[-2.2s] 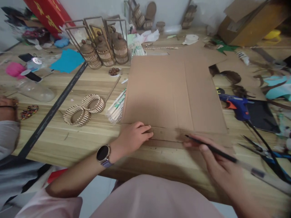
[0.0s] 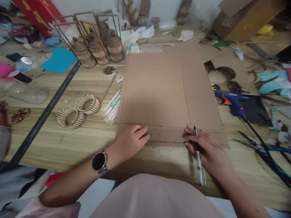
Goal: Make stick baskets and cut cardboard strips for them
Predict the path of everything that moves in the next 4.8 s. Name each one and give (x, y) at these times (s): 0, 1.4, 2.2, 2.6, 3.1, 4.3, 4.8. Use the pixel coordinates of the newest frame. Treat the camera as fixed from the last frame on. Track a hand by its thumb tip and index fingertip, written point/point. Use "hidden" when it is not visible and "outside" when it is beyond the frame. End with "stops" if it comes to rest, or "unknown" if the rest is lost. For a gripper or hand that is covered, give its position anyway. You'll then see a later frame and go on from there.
black and clear pen: (199, 156) (183, 156) (221, 157) (228, 156) (208, 149) (189, 149) (189, 150)
narrow cardboard strip: (181, 135) (179, 137) (179, 137) (179, 137) (172, 130) (169, 135) (169, 135)
large cardboard sheet: (169, 95) (169, 95) (169, 95) (169, 95) (168, 95) (176, 96) (176, 95)
left hand: (145, 138)/(147, 138) (153, 133)/(169, 138) (150, 133)/(169, 137) (150, 133)/(168, 137) (116, 130)/(117, 123) (129, 143)/(134, 137) (128, 143)/(134, 138)
right hand: (187, 143)/(184, 140) (159, 146)/(160, 147) (188, 144)/(189, 148) (203, 142)/(199, 141) (190, 140)/(187, 136) (176, 139)/(172, 139) (177, 140)/(172, 139)

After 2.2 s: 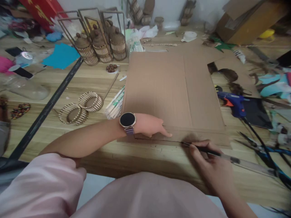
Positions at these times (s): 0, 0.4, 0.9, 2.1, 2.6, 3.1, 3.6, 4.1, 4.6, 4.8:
black and clear pen: (225, 157) (232, 156) (211, 150) (193, 148) (192, 149) (193, 150) (192, 150) (193, 151) (210, 154) (190, 164)
narrow cardboard strip: (183, 136) (183, 136) (175, 130) (172, 135) stops
large cardboard sheet: (171, 95) (171, 95) (172, 95) (180, 96) stops
left hand: (153, 132)/(171, 137) (153, 132)/(171, 136) (119, 128)/(119, 121) (131, 141)/(136, 136) (131, 141)/(136, 136) (131, 141)/(137, 136) (131, 141)/(135, 140) (134, 137)/(151, 138) stops
right hand: (191, 144)/(192, 148) (206, 142)/(202, 141) (193, 140)/(189, 136) (179, 139)/(175, 138) (180, 139)/(175, 139) (180, 139)/(175, 139) (180, 139)/(175, 139) (180, 140)/(175, 139) (184, 137)/(175, 125) (155, 150)/(154, 148)

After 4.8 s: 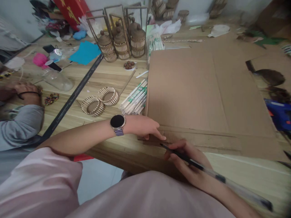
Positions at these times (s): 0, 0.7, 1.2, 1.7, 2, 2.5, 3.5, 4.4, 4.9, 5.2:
black and clear pen: (211, 173) (168, 157) (165, 156) (166, 156) (176, 156) (214, 161) (168, 156) (169, 157) (187, 159) (237, 162)
left hand: (149, 136)/(164, 140) (148, 136)/(152, 141) (147, 136)/(160, 143) (148, 136)/(159, 143) (147, 138)/(153, 144) (147, 137)/(164, 141) (148, 137)/(152, 141) (147, 138)/(150, 142) (148, 137)/(164, 141) (148, 137)/(164, 141)
right hand: (171, 152)/(169, 150) (149, 147)/(149, 146) (149, 146)/(149, 146) (149, 146)/(149, 145) (156, 146)/(156, 146) (182, 148)/(184, 153) (149, 145)/(148, 147) (152, 145)/(151, 148) (166, 145)/(167, 149) (203, 147)/(203, 149)

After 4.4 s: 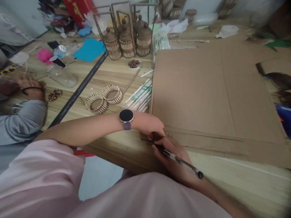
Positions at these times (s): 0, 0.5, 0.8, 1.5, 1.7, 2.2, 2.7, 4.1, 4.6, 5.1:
black and clear pen: (176, 159) (197, 162) (253, 167) (261, 144) (287, 143) (243, 132) (219, 110) stops
narrow cardboard strip: (199, 142) (199, 142) (199, 142) (199, 116) (205, 98) (200, 93) stops
left hand: (150, 138)/(154, 142) (151, 138)/(168, 142) (151, 137)/(168, 142) (169, 148)/(172, 150) (165, 144)/(171, 143) (159, 142)/(164, 140) (154, 142)/(157, 130) (164, 145)/(168, 136) (167, 145)/(169, 137) (167, 144)/(168, 137)
right hand: (156, 145)/(155, 148) (171, 146)/(171, 150) (210, 150)/(208, 152) (228, 129)/(225, 123) (248, 127)/(240, 118) (246, 136)/(249, 127) unknown

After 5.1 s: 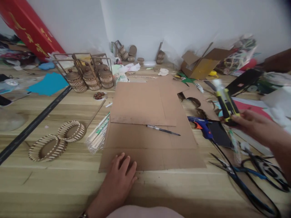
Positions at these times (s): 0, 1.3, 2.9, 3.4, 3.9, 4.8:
yellow and black utility knife: hidden (167, 149) (161, 160) stops
left hand: (134, 173)/(134, 163) (132, 172)/(134, 163) (151, 149)/(150, 135) stops

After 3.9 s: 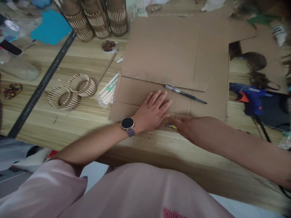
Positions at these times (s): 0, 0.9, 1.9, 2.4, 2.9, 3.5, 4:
large cardboard sheet: (174, 72) (174, 72) (174, 72) (174, 72) (174, 72) (168, 74) (169, 75)
yellow and black utility knife: (176, 127) (175, 128) (181, 129) (187, 130) (193, 132) (182, 133) (188, 136)
right hand: (182, 128)/(171, 126) (189, 127)/(176, 128) (195, 128)/(185, 130) (199, 129)/(184, 128) (206, 131)/(195, 132) (193, 133)/(184, 133) (201, 134)/(192, 136)

